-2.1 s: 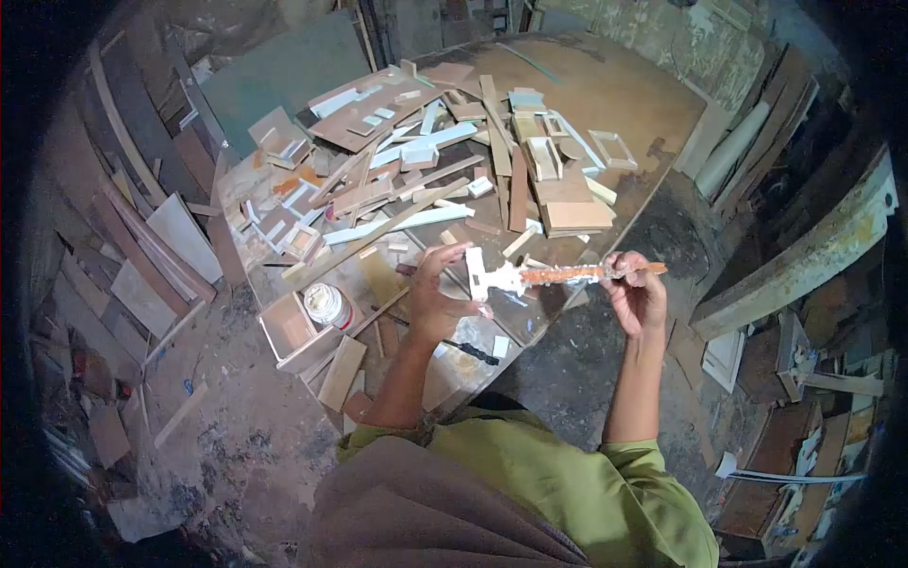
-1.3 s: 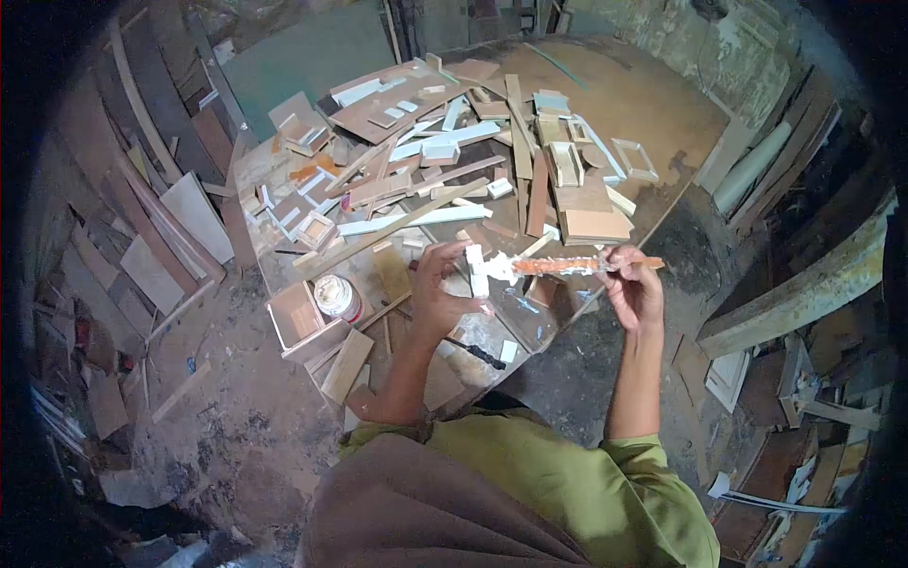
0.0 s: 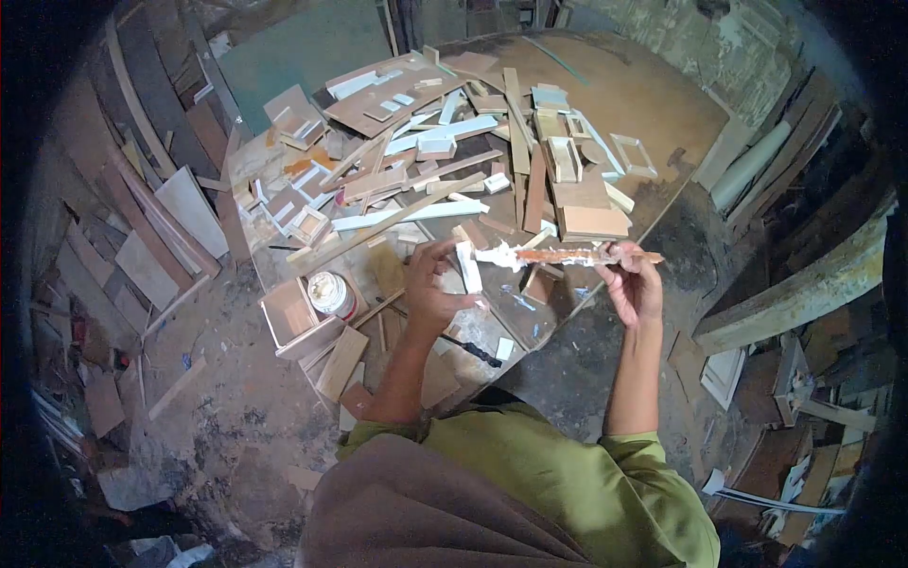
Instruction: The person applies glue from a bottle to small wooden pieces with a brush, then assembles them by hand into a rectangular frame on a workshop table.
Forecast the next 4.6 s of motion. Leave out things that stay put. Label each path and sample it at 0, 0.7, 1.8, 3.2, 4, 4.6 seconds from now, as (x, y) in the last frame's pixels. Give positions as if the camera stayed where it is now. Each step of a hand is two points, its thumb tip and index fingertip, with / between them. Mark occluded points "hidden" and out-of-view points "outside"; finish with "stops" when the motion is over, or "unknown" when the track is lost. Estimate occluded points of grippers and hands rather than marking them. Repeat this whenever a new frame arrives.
glue-coated wooden brush stick: (567, 257) (562, 272) (558, 273) (564, 258) (558, 244) (334, 247)
small pale wooden block: (468, 267) (463, 261) (469, 268) (465, 277) (455, 281) (356, 317)
left hand: (479, 296)/(454, 243) (479, 293)/(453, 241) (479, 299)/(458, 248) (481, 314)/(453, 251) (470, 314)/(443, 259) (381, 340)/(338, 300)
right hand: (628, 263)/(616, 252) (619, 277)/(610, 266) (618, 277)/(609, 265) (627, 262)/(617, 251) (621, 248)/(611, 238) (339, 246)/(336, 244)

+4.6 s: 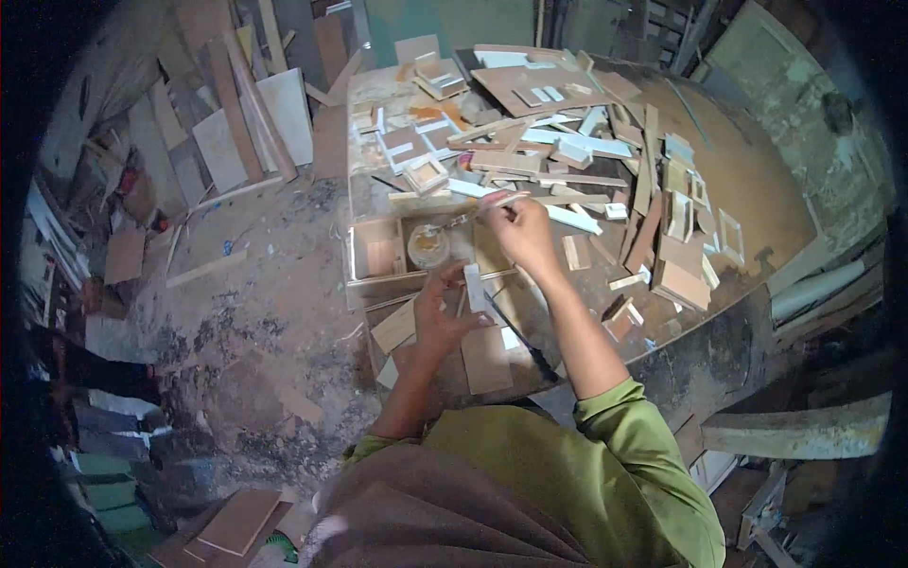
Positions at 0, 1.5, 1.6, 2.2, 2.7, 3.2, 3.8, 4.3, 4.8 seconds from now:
glue-coated wooden brush stick: (480, 212) (443, 233) stops
small pale wooden block: (474, 288) (604, 349) (616, 355) (636, 338) (625, 332) stops
left hand: (489, 320)/(463, 264) (604, 373)/(610, 325) (616, 379)/(622, 333) (618, 318)/(611, 295) (614, 313)/(603, 301) (622, 324)/(612, 301) stops
right hand: (489, 214)/(484, 210) (616, 366)/(608, 359) (626, 372)/(618, 364) (640, 351)/(648, 342) (632, 346)/(637, 335) stops

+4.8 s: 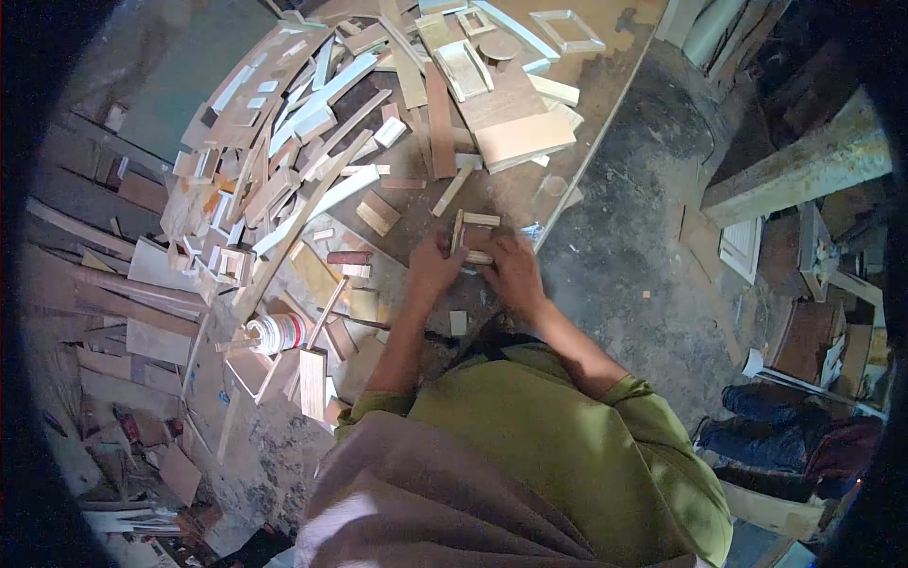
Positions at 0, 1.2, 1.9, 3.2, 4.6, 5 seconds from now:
left hand: (462, 249)/(443, 235) (463, 250)/(445, 230) (469, 232)/(455, 232) (448, 221)/(449, 224) (459, 247)/(449, 244) (478, 261)/(459, 241)
right hand: (487, 270)/(485, 246) (491, 232)/(492, 219) (480, 218)/(480, 212) stops

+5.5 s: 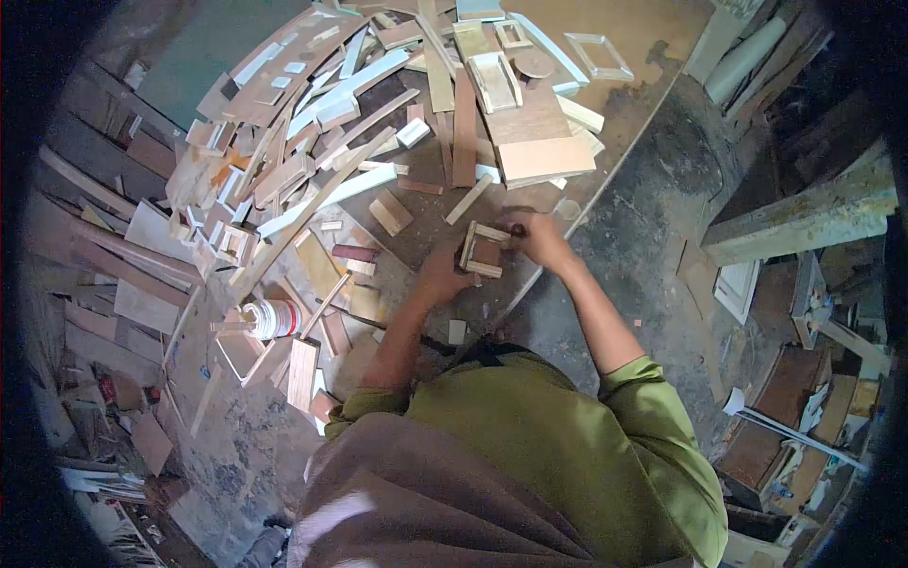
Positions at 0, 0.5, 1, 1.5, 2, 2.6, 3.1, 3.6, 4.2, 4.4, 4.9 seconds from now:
small pale wooden block: (484, 268) (486, 268) (487, 269) (485, 266) (478, 259) (467, 331) (429, 350) (371, 361) (321, 384) (313, 386) (311, 379)
small wooden frame assembly with brown panel: (485, 250) (485, 249) (486, 250) (485, 247) (479, 251) (476, 311) (432, 334) (358, 363) (306, 388) (300, 389) (300, 379)
left hand: (479, 281)/(470, 242) (479, 277)/(469, 239) (479, 269)/(468, 243) (465, 247)/(462, 244) (467, 273)/(461, 236) (423, 324)/(447, 272) (378, 347)/(403, 293) (348, 415)/(341, 326) (344, 414)/(291, 365) (332, 412)/(283, 364) (329, 399)/(286, 353)
right hand: (508, 239)/(503, 222) (505, 239)/(494, 225) (519, 241)/(522, 232) (496, 254)/(504, 251) (518, 267)/(516, 251) (512, 336)/(508, 326) (467, 354)/(457, 357) (400, 367)/(388, 367) (342, 396)/(322, 395) (336, 399)/(314, 394) (338, 393)/(314, 386)

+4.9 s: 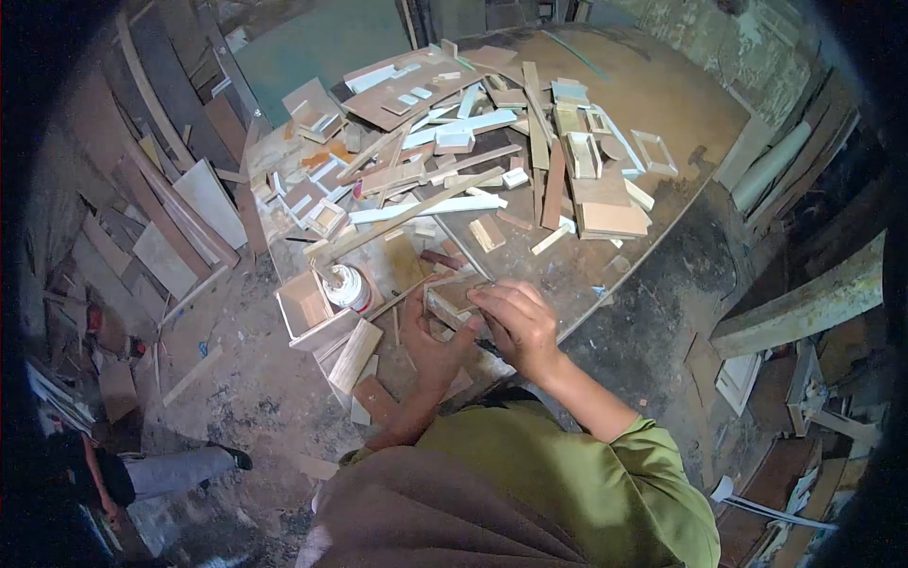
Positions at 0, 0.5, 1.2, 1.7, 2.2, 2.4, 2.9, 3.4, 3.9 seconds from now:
small pale wooden block: (447, 311) (471, 305) (520, 314) (525, 323) (525, 324) (525, 318) (524, 303) (523, 304) (522, 314)
small wooden frame assembly with brown panel: (455, 297) (474, 293) (509, 293) (517, 303) (517, 304) (516, 297) stops
left hand: (477, 319)/(439, 279) (424, 285)/(449, 269) (481, 306)/(486, 290) (493, 311)/(498, 301) (495, 309)/(499, 304) (490, 300)/(498, 299) (482, 292)/(498, 295) (481, 293)/(498, 297) (489, 298)/(496, 295)
right hand: (486, 316)/(481, 297) (510, 290)/(504, 274) (520, 294)/(523, 282) (524, 304)/(525, 294) (524, 305)/(524, 298) (529, 290)/(526, 292) (541, 273)/(525, 281) (540, 274)/(522, 281) (542, 285)/(529, 282)

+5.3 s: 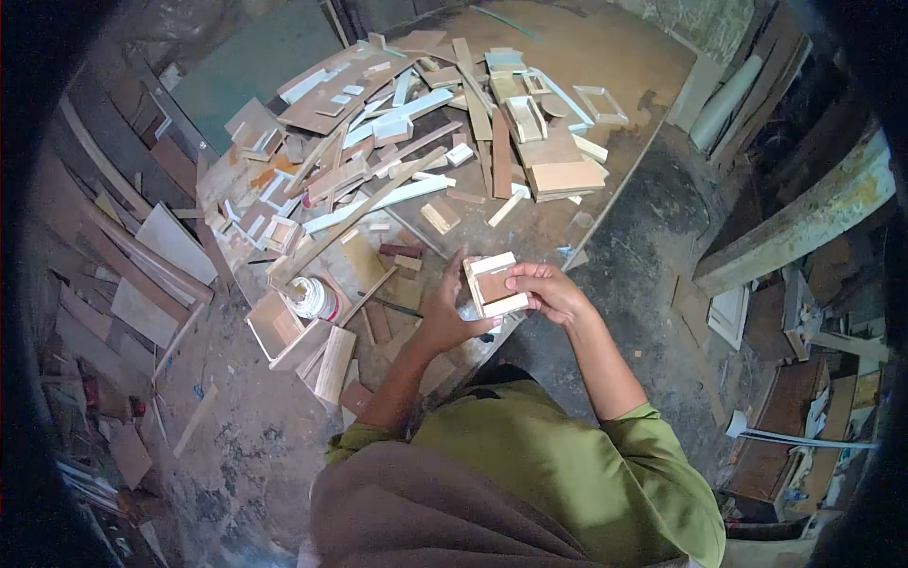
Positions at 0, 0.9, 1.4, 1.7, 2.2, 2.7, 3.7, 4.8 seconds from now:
small pale wooden block: (505, 304) (515, 305) (508, 302) (506, 301) (506, 295) (506, 293) (527, 312) (638, 141)
small wooden frame assembly with brown panel: (495, 285) (504, 286) (497, 283) (496, 282) (493, 274) (493, 272) (521, 290) (626, 142)
left hand: (498, 322)/(463, 248) (501, 325)/(463, 250) (495, 325)/(456, 246) (494, 322)/(454, 245) (493, 316)/(448, 239) (496, 314)/(448, 235) (472, 281)/(494, 260) (526, 188)/(521, 185)
right hand: (511, 283)/(507, 277) (517, 283)/(514, 277) (531, 289)/(511, 276) (531, 287)/(511, 273) (512, 310)/(508, 286) (518, 308)/(513, 274) (537, 291)/(536, 292) (628, 149)/(629, 153)

